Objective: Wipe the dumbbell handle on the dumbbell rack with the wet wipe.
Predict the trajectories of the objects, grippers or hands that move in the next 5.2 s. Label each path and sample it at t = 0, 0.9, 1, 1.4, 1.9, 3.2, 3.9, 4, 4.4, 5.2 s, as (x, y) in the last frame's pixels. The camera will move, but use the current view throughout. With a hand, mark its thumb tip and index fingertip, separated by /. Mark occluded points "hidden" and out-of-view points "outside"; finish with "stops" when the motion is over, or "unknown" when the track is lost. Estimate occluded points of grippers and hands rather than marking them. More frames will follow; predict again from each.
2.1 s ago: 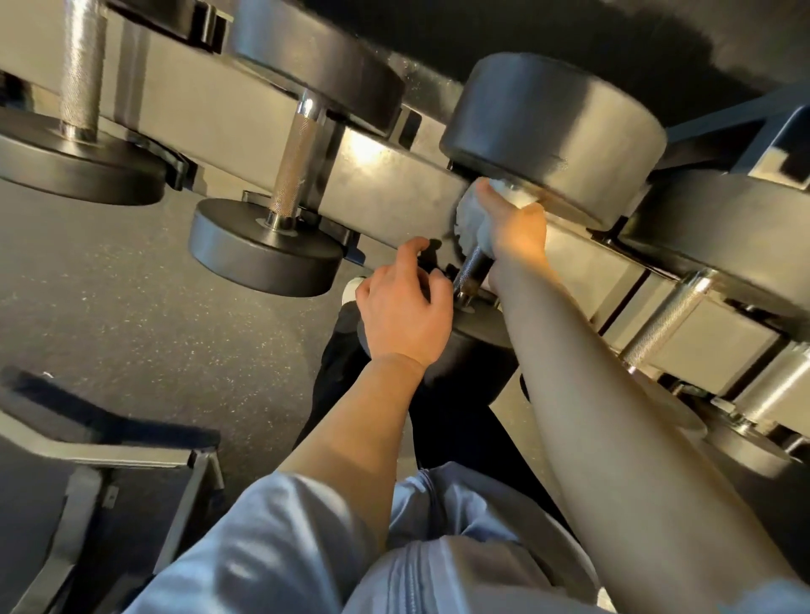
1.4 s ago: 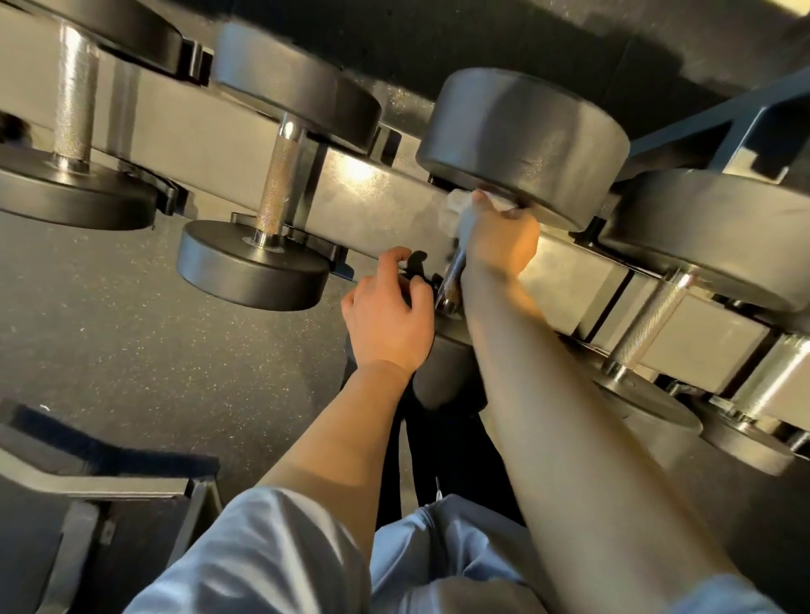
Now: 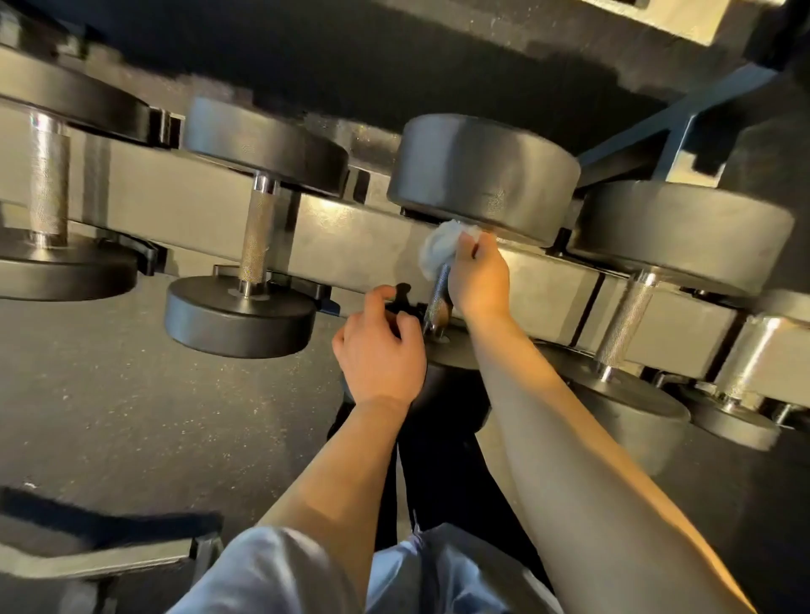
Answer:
white wet wipe: (443, 246) (430, 280) (429, 287) (429, 310) (424, 312) (421, 300) (426, 287) (425, 287) (426, 231) (434, 289)
right hand: (470, 234)/(461, 238) (448, 258)/(454, 269) (448, 282)/(446, 300) (433, 339)/(449, 358) (439, 342)/(451, 365) (411, 298)/(417, 307) (422, 293)/(460, 272) (413, 294)/(429, 292) (428, 211)/(440, 229) (404, 320)/(408, 336)

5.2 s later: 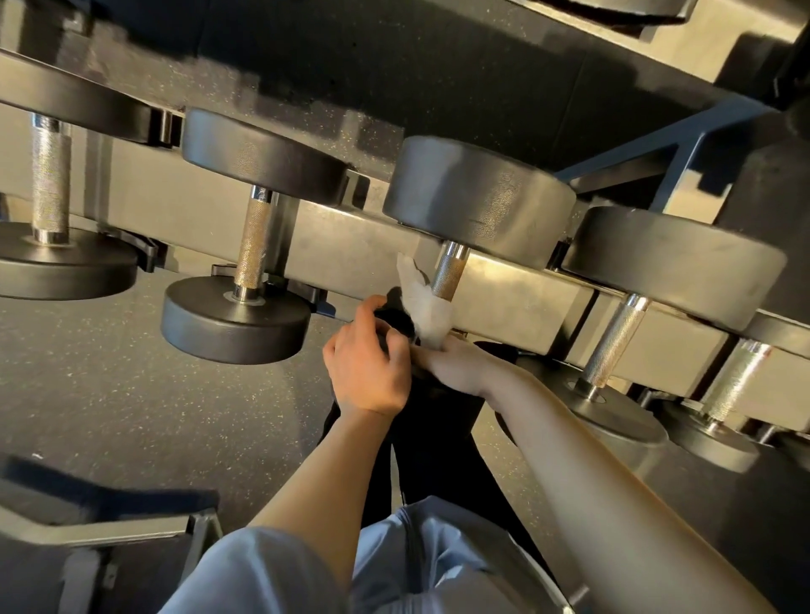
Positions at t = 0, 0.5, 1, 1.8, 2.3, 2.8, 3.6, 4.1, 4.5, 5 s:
white wet wipe: (425, 304) (417, 292) (429, 263) (429, 317) (280, 325) (135, 309) (209, 269) (218, 279) (225, 263) (222, 262)
left hand: (393, 330)/(386, 303) (391, 330)/(385, 301) (390, 330)/(383, 300) (435, 327)/(408, 288) (249, 325)/(201, 340) (99, 296)/(87, 299) (143, 281)/(169, 272) (252, 339)/(188, 264) (253, 338)/(196, 264) (252, 337)/(197, 263)
right hand: (393, 335)/(398, 346) (399, 311)/(416, 313) (431, 244)/(448, 234) (418, 321)/(431, 312) (301, 325)/(320, 289) (204, 308)/(197, 300) (237, 248)/(278, 259) (244, 280)/(262, 297) (259, 245)/(272, 264) (247, 246)/(277, 265)

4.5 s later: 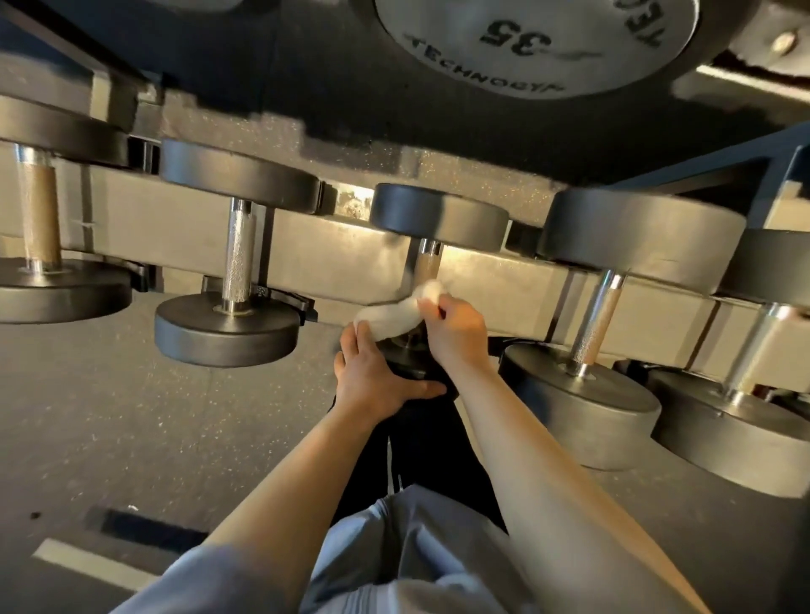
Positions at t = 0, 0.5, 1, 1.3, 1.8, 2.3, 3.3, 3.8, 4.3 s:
white wet wipe: (396, 314) (392, 314) (394, 278) (396, 300) (412, 298) (396, 263) (420, 274) (513, 283) (425, 258)
left hand: (442, 383)/(363, 317) (443, 382)/(368, 316) (416, 345)/(353, 283) (374, 314)/(355, 294) (389, 286)/(399, 317) (407, 355)/(346, 310) (436, 391)/(382, 329) stops
right hand: (428, 295)/(430, 310) (413, 296)/(429, 309) (428, 258)/(428, 272) (438, 262)/(451, 263) (477, 279)/(467, 263) (419, 244)/(431, 253) (420, 273)/(435, 262) (525, 284)/(540, 273) (420, 250)/(447, 251)

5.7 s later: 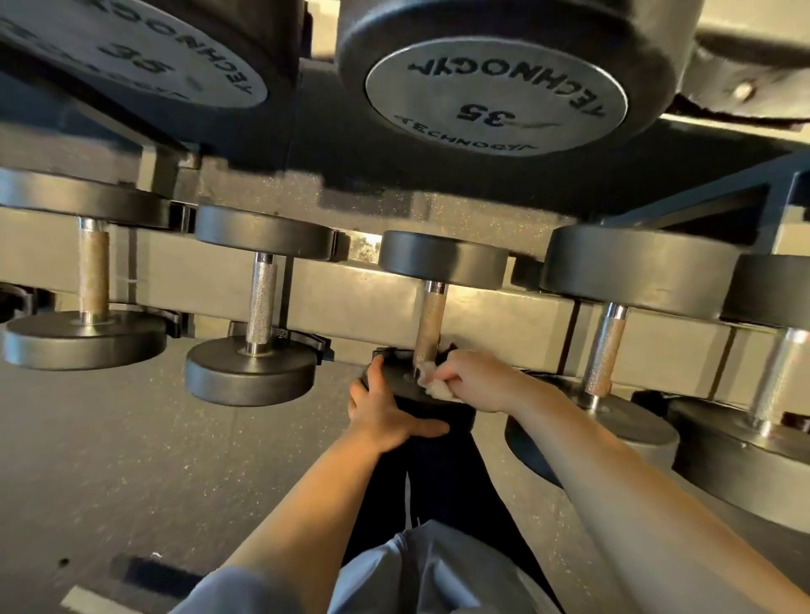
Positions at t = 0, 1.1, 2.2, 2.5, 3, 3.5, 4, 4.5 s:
white wet wipe: (437, 384) (436, 374) (432, 375) (432, 374) (412, 376) (430, 384) (418, 381) (418, 382)
left hand: (445, 428)/(376, 353) (440, 428)/(371, 344) (451, 405)/(370, 343) (451, 406)/(372, 343) (456, 404)/(361, 346) (458, 406)/(370, 340) stops
right hand: (442, 377)/(418, 380) (439, 371)/(443, 359) (441, 373)/(440, 371) (428, 373)/(435, 376) (416, 363)/(411, 373) (428, 380)/(417, 389) (418, 377)/(416, 384) (423, 378)/(410, 384)

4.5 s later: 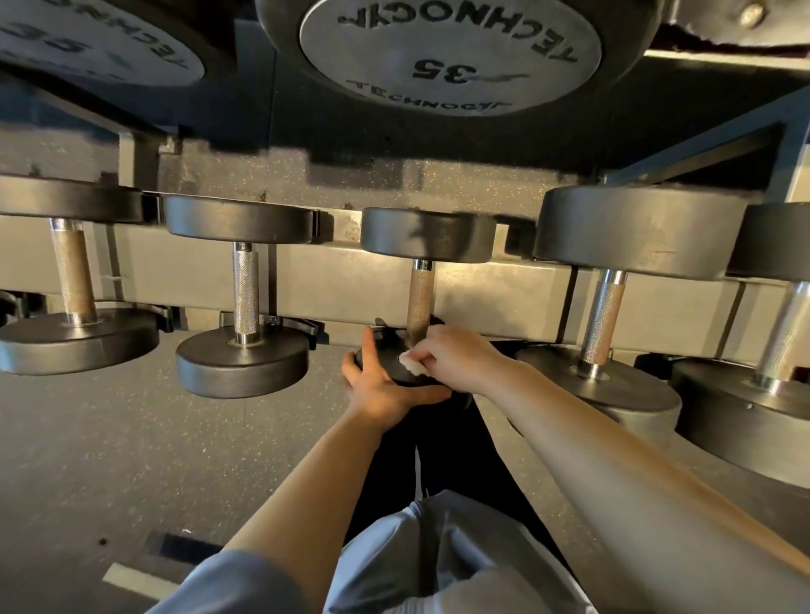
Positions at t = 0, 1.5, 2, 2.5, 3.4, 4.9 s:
white wet wipe: (413, 362) (419, 283) (417, 301) (420, 295) (412, 293) (435, 273)
right hand: (417, 357)/(404, 364) (427, 270)/(418, 281) (430, 276)/(420, 289) (434, 277)/(426, 276) (413, 258)/(419, 265) (439, 282)/(438, 274)

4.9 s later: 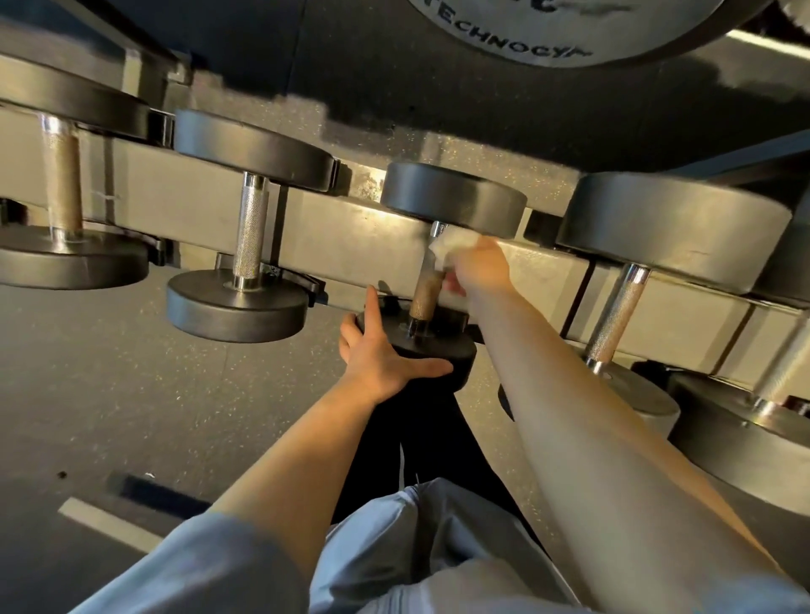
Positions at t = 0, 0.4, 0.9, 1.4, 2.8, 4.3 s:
white wet wipe: (452, 246) (445, 262) (459, 245) (426, 233) (237, 196) (307, 253)
left hand: (450, 362)/(365, 285) (448, 363)/(366, 285) (448, 363)/(368, 284) (450, 363)/(365, 283) (257, 313)/(194, 244) (186, 267)/(201, 261)
right hand: (455, 256)/(454, 248) (453, 262)/(456, 249) (455, 247)/(471, 250) (446, 271)/(422, 234) (239, 201)/(242, 168) (308, 228)/(334, 243)

